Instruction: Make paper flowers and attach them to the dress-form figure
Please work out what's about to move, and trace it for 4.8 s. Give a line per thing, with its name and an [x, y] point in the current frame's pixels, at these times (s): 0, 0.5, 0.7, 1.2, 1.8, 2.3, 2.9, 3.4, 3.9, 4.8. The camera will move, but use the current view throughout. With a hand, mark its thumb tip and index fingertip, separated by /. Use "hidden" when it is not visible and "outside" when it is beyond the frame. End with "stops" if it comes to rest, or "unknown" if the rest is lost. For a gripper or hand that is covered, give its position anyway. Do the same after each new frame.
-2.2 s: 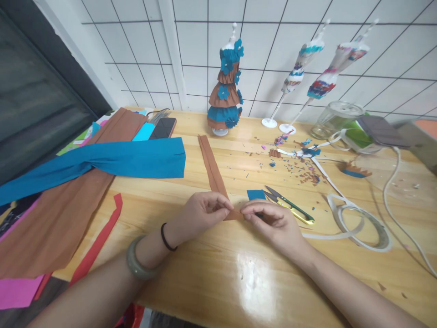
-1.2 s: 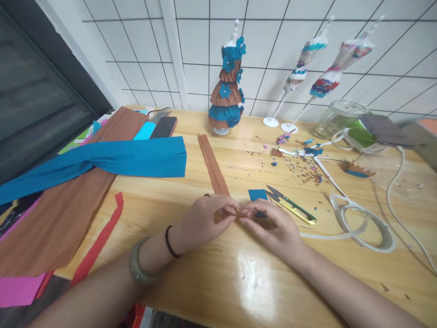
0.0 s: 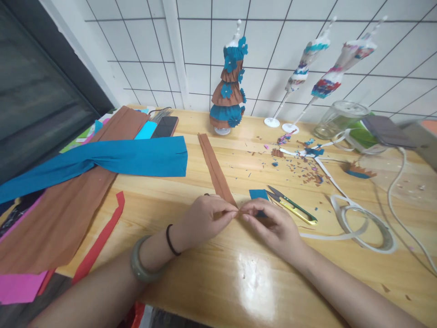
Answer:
left hand: [235, 213]/[241, 218] [233, 211]/[236, 208] [233, 210]/[235, 209] [235, 216]/[239, 213] [233, 216]/[237, 214] [237, 219]/[238, 216] [236, 216]/[237, 221] [232, 213]/[237, 211] [231, 212]/[233, 211] [231, 213]/[234, 214]

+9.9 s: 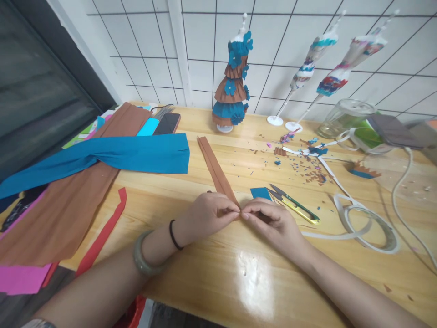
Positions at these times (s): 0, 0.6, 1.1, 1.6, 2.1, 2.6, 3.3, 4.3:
left hand: [238, 214]/[241, 217] [234, 208]/[238, 207] [233, 208]/[237, 209] [233, 210]/[238, 211] [236, 212]/[243, 204] [238, 215]/[247, 206] [237, 214]/[241, 216] [233, 211]/[239, 211]
right hand: [245, 216]/[240, 220] [250, 212]/[244, 209] [252, 212]/[249, 212] [253, 212]/[247, 213] [252, 214]/[246, 211] [249, 216]/[244, 216] [248, 216]/[242, 215] [247, 215]/[243, 211]

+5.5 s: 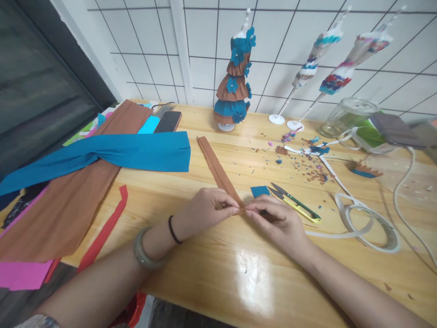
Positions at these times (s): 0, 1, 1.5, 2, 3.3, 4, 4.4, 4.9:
left hand: [238, 210]/[240, 213] [238, 211]/[242, 215] [238, 210]/[238, 206] [235, 208]/[240, 207] [237, 209]/[237, 214] [237, 210]/[236, 214] [237, 211]/[239, 212] [234, 206]/[240, 202]
right hand: [249, 213]/[245, 214] [248, 214]/[245, 213] [252, 211]/[249, 208] [253, 210]/[250, 209] [249, 214]/[242, 203] [248, 213]/[242, 203] [247, 211]/[242, 207] [248, 209]/[245, 207]

